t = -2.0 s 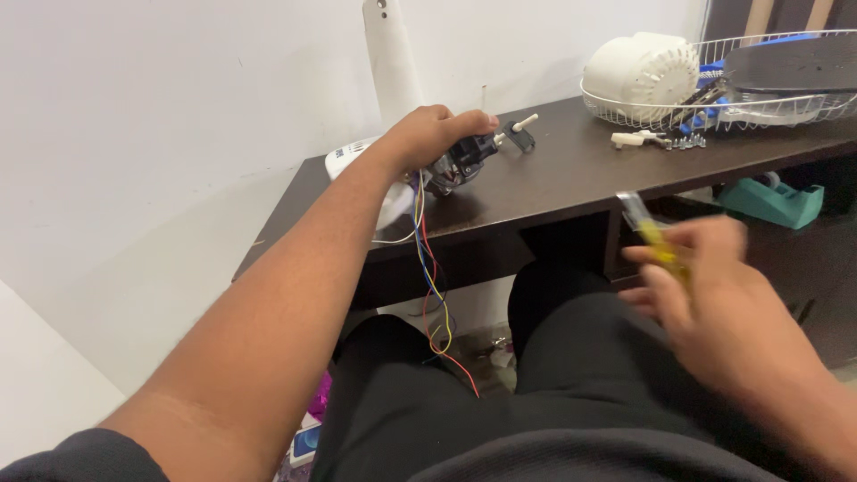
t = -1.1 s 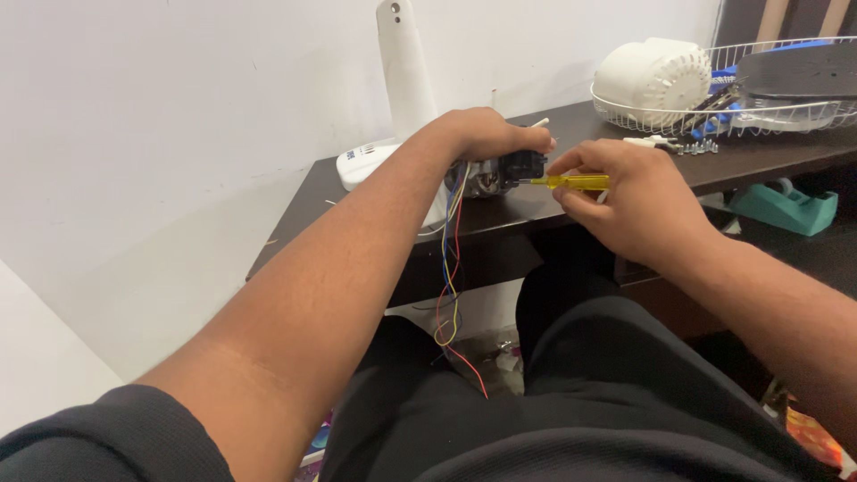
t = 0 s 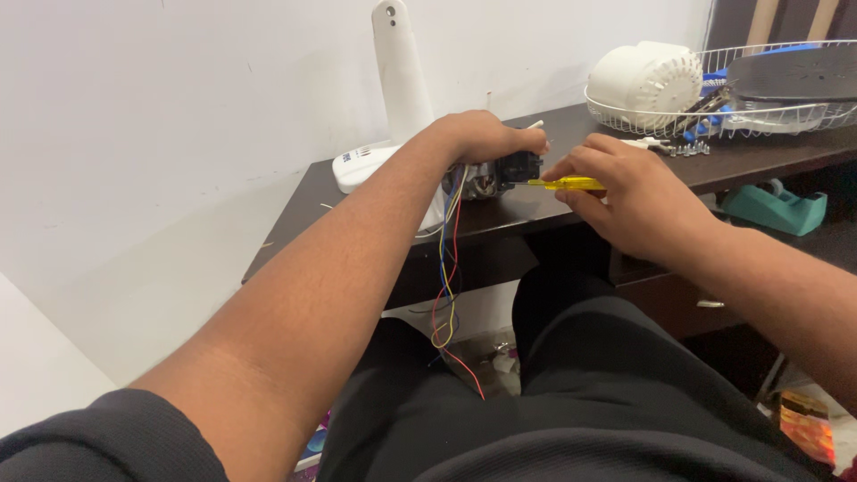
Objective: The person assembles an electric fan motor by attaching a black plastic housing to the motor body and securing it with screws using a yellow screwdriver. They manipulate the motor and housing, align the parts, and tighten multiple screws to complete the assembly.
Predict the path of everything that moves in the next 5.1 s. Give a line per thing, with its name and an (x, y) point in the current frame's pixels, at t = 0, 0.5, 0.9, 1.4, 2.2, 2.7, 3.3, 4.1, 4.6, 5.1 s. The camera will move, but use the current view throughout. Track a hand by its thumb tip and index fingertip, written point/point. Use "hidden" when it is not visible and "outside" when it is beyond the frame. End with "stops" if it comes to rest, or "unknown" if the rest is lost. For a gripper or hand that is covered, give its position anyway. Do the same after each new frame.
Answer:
yellow screwdriver: (562, 183) (555, 187) (543, 192) (536, 194) (531, 207) (602, 169) (571, 176) stops
left hand: (546, 153)/(504, 151) (548, 158)/(511, 157) (548, 165)/(509, 165) (545, 164)/(505, 160) (535, 158)/(487, 166) (515, 182)/(493, 124) (527, 176)/(464, 128) (506, 189)/(473, 129) (510, 176)/(474, 140) (509, 138)/(485, 135)
right hand: (561, 199)/(551, 178) (558, 201)/(553, 181) (553, 199)/(559, 191) (542, 187)/(541, 203) (542, 197)/(521, 207) (600, 179)/(612, 166) (555, 174)/(556, 154) (705, 154)/(707, 143) (675, 159)/(683, 140) (672, 156)/(681, 146)

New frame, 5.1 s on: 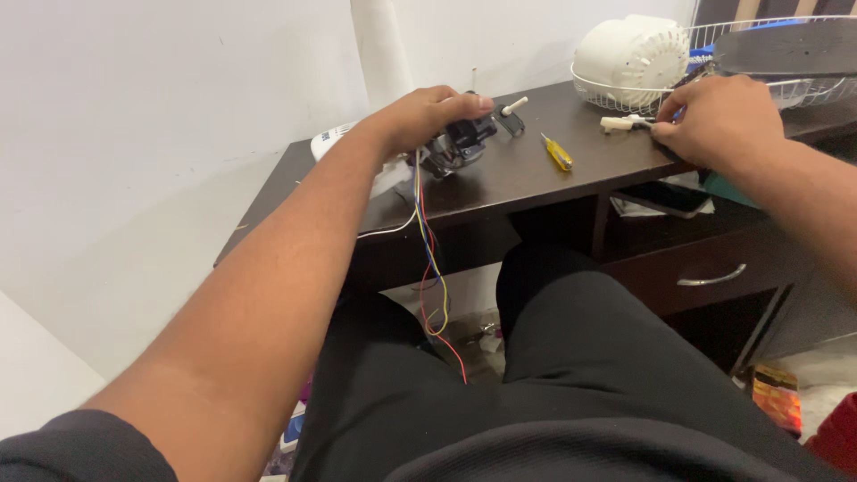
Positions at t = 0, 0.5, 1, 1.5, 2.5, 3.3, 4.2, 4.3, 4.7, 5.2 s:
fan motor with black housing and wires: (453, 145) (451, 145) (443, 150) (450, 145) (432, 124) (430, 126) (435, 128) stops
small metal screw: hidden hidden (501, 148) (486, 143) (463, 118) (455, 127) (464, 124) (463, 122) hidden hidden
left hand: (489, 113)/(467, 111) (490, 107)/(477, 110) (463, 114)/(458, 116) (474, 106)/(468, 113) (427, 74)/(454, 110) (427, 76)/(454, 107) (430, 76)/(453, 107) (431, 77)/(455, 109) (434, 79)/(458, 95) (443, 94)/(453, 89)
right hand: (657, 133)/(667, 122) (651, 121)/(666, 114) (511, 149)/(515, 155) (489, 146)/(492, 146) (467, 124)/(469, 117) (457, 124)/(466, 124) (464, 127)/(476, 119) stops

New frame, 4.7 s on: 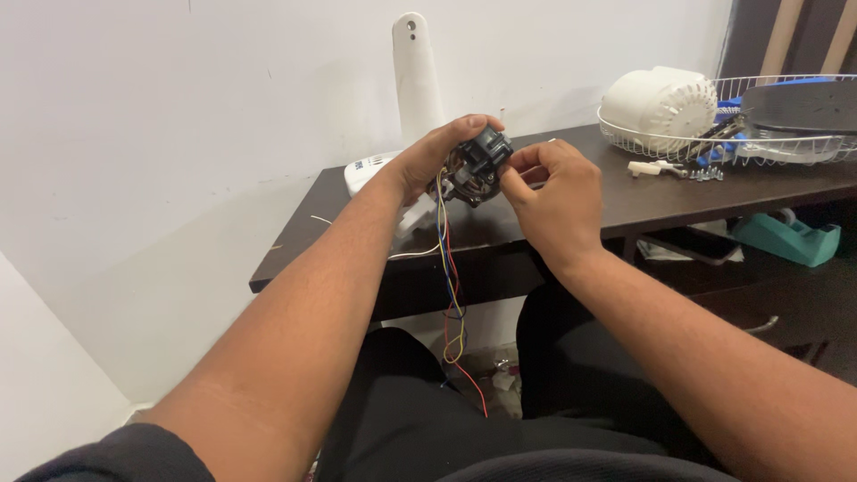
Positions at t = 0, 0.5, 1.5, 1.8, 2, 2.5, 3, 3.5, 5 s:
fan motor with black housing and wires: (474, 166) (475, 168) (475, 166) (474, 166) (474, 167) (474, 169) (474, 166) (471, 168) (489, 180)
yellow screwdriver: hidden hidden hidden hidden hidden (561, 196) (566, 140) (556, 150) (578, 199)
left hand: (477, 124)/(495, 137) (485, 138)/(489, 131) (481, 136)/(488, 132) (479, 136)/(487, 136) (477, 136)/(487, 135) (480, 136)/(489, 139) (477, 134)/(486, 134) (478, 135)/(487, 135) (512, 160)/(500, 151)
right hand: (503, 168)/(513, 170) (503, 169)/(513, 168) (501, 165)/(507, 160) (502, 166)/(508, 176) (508, 169)/(519, 172) (571, 195)/(589, 186) (561, 135)/(583, 135) (544, 150)/(559, 137) (577, 206)/(596, 195)

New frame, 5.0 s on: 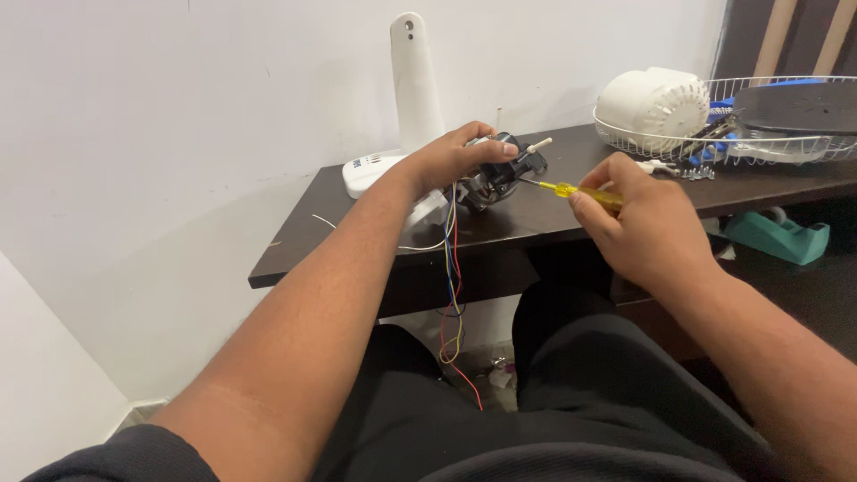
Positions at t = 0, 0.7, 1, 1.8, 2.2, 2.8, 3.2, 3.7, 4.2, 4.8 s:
yellow screwdriver: (576, 193) (556, 152) (561, 150) (551, 163) (548, 164) (553, 162) (567, 160) (572, 169) (575, 188) (580, 183)
right hand: (575, 200)/(594, 189) (548, 155)/(569, 146) (552, 155)/(572, 138) (555, 148)/(578, 152) (559, 157)/(579, 159) (557, 150)/(581, 168) (574, 166)/(584, 160) (571, 178)/(586, 159) (563, 185)/(583, 177) (567, 181)/(583, 178)

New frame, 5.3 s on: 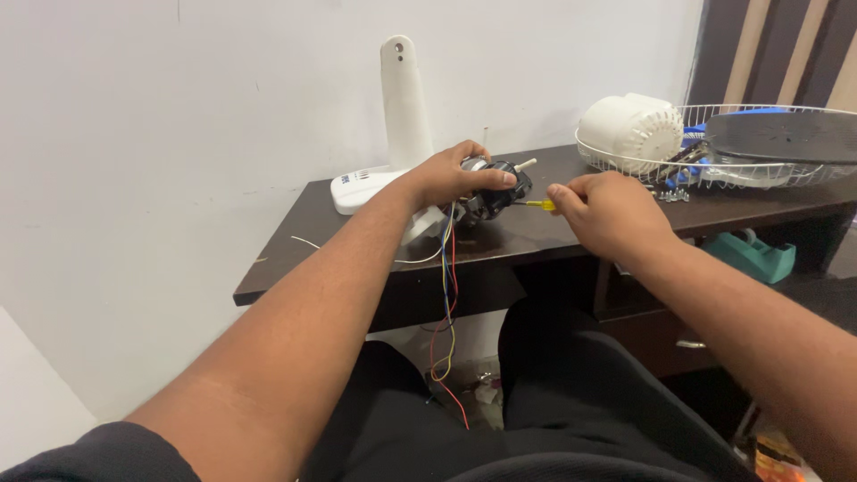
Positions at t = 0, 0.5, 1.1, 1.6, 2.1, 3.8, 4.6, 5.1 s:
yellow screwdriver: (546, 205) (539, 200) (536, 181) (540, 172) (553, 179) hidden hidden (580, 264)
left hand: (509, 181)/(488, 167) (505, 179)/(484, 166) (498, 166)/(480, 164) stops
right hand: (551, 196)/(565, 203) (545, 192)/(562, 203) (538, 180)/(553, 180) (543, 179)/(551, 170) (529, 183)/(550, 176) (728, 145)/(720, 129) unknown

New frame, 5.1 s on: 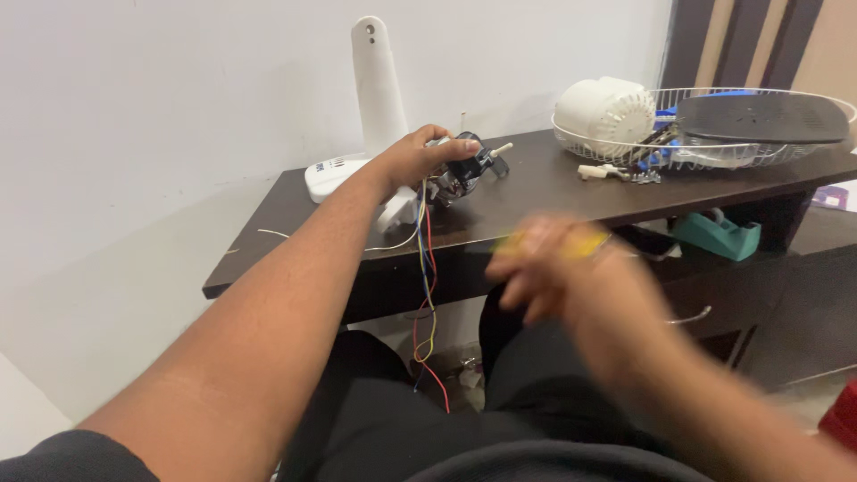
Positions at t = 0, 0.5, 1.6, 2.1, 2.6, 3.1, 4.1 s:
yellow screwdriver: (552, 245) (502, 317) (516, 193) (518, 188) (519, 186) (523, 184) (515, 200)
left hand: (472, 149)/(454, 147) (471, 147)/(454, 143) (458, 141)/(455, 148) (458, 141)/(454, 146) (459, 138)/(454, 146) (458, 130)/(456, 149) (469, 142)/(462, 151)
right hand: (554, 235)/(533, 240) (494, 317)/(473, 319) (507, 192)/(508, 189) (508, 193)/(511, 183) (512, 194)/(513, 183) (517, 193)/(516, 181) (520, 190)/(527, 207)

